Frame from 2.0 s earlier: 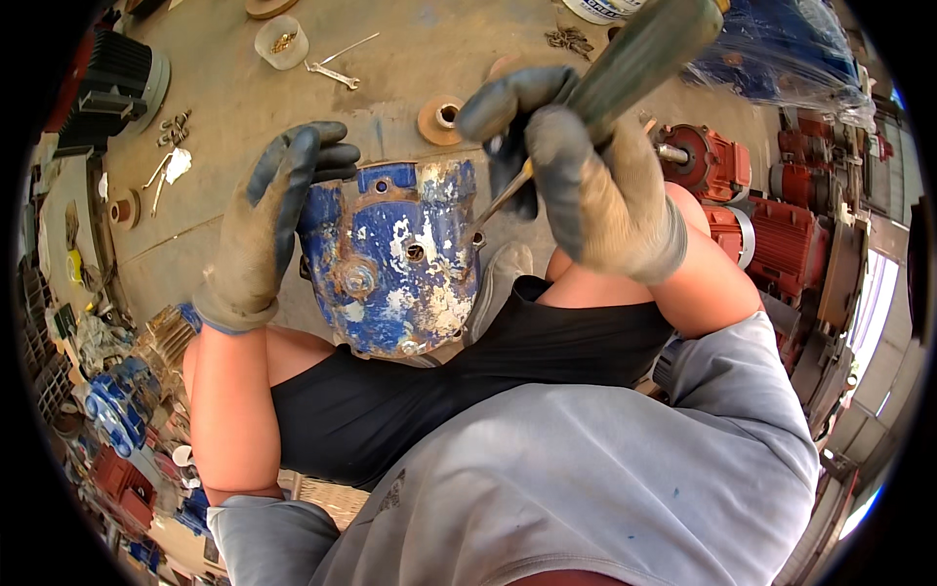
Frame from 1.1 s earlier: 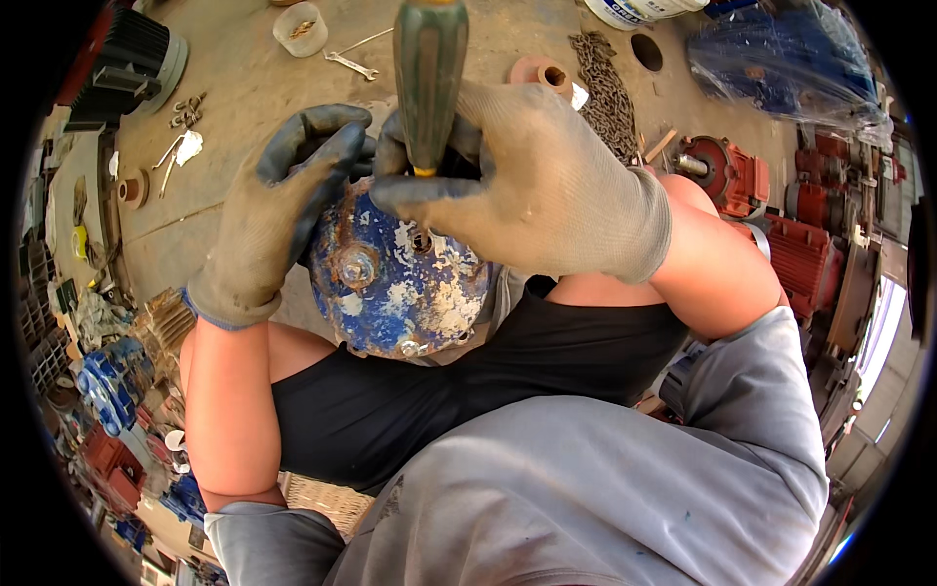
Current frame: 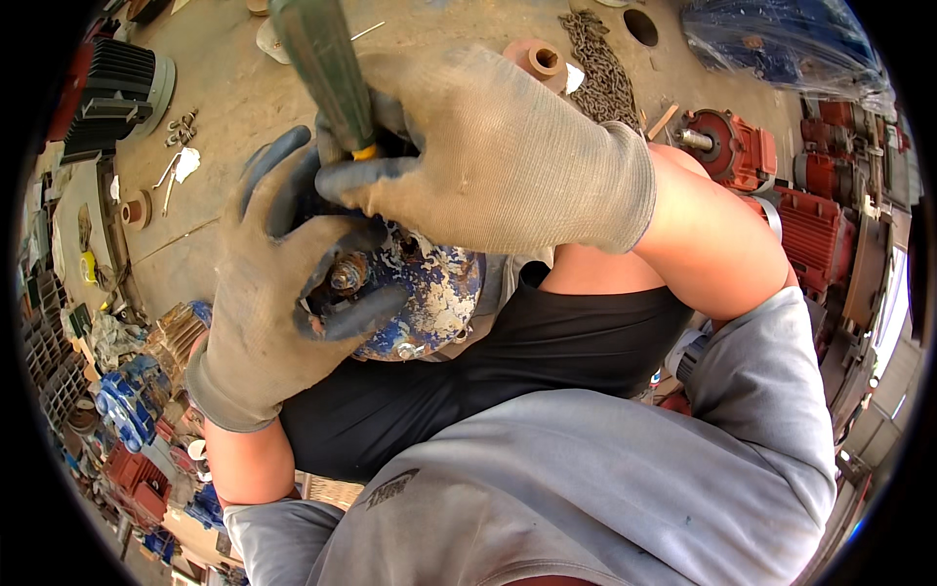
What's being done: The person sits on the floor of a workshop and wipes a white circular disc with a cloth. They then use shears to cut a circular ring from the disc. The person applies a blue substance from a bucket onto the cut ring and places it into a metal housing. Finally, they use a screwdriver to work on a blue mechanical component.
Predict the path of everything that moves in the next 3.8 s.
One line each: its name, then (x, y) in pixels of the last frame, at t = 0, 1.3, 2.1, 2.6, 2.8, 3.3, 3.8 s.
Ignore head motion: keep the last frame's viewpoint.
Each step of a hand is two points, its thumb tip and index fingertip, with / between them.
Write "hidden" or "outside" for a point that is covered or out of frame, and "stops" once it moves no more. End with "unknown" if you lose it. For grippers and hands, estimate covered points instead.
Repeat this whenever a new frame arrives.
green and yellow handled screwdriver: (346, 110) (327, 95) (320, 101) (438, 139) (512, 172) (537, 159) (538, 161)
left hand: (367, 289)/(348, 233) (378, 285)/(364, 195) (382, 283)/(363, 196) (380, 281)/(370, 200) (381, 282)/(367, 220) (380, 284)/(363, 221) (387, 285)/(370, 213)
right hand: (348, 176)/(373, 130) (341, 165)/(352, 119) (325, 179)/(342, 133) (400, 222)/(389, 167) (446, 245)/(441, 207) (469, 233)/(462, 191) (463, 232)/(454, 186)

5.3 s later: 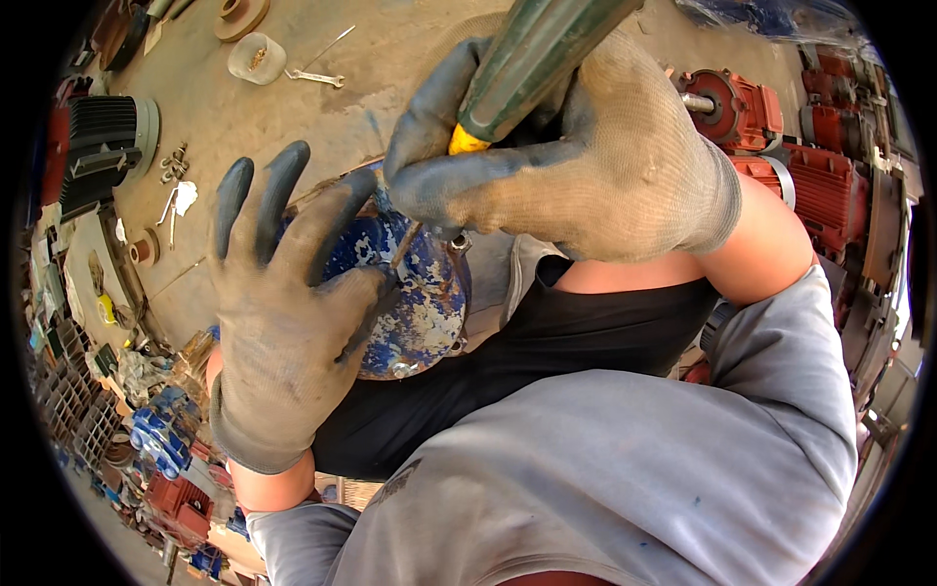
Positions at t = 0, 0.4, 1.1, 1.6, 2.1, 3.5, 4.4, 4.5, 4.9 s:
green and yellow handled screwdriver: (498, 100) (478, 119) (487, 139) (471, 129) (441, 130) (446, 221) (346, 132) stops
left hand: (364, 299)/(359, 277) (359, 278)/(351, 250) (358, 295)/(353, 233) (361, 289)/(356, 245) (368, 306)/(356, 275) (308, 281)/(294, 229) (354, 308)/(348, 259) stops
right hand: (415, 200)/(423, 120) (447, 211)/(447, 128) (408, 240)/(406, 201) (405, 231)/(402, 193) (405, 216)/(398, 175) (387, 278)/(368, 242) (343, 204)/(362, 165) (345, 214)/(358, 168) (358, 205)/(372, 164)

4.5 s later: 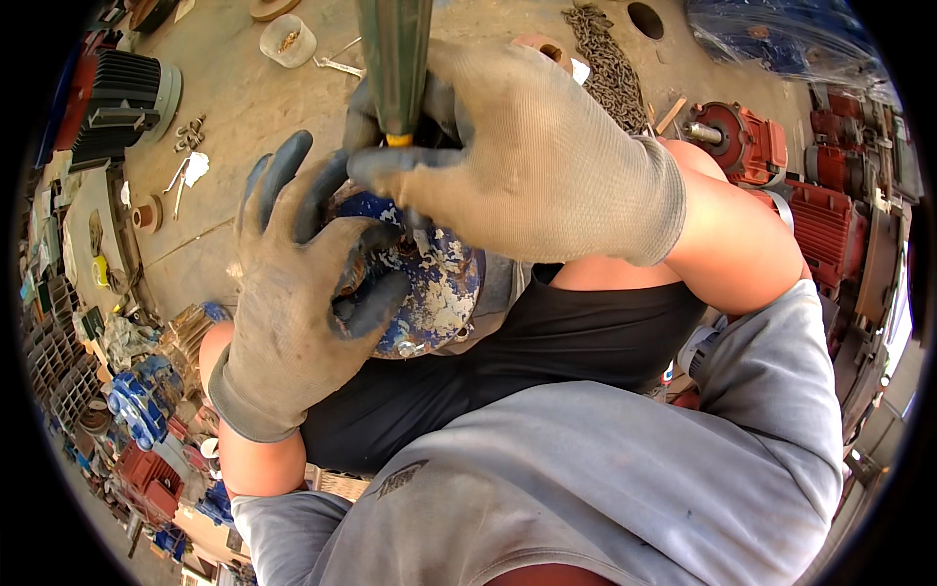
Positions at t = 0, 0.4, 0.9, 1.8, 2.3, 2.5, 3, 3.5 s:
green and yellow handled screwdriver: (398, 100) (394, 108) (420, 78) (413, 59) (371, 124) (376, 115) (409, 90) (410, 73)
left hand: (368, 280)/(371, 226) (373, 274)/(368, 228) (375, 273)/(378, 242) (378, 266)/(378, 225) (380, 280)/(369, 220) (378, 273)/(368, 224) (377, 261)/(367, 227) (352, 286)/(347, 266)
right hand: (386, 171)/(400, 135) (395, 169)/(409, 137) (402, 142)/(436, 116) (450, 148)/(482, 137) (400, 184)/(427, 144) (416, 173)/(444, 138) (445, 163)/(469, 129) (448, 158)/(473, 131)

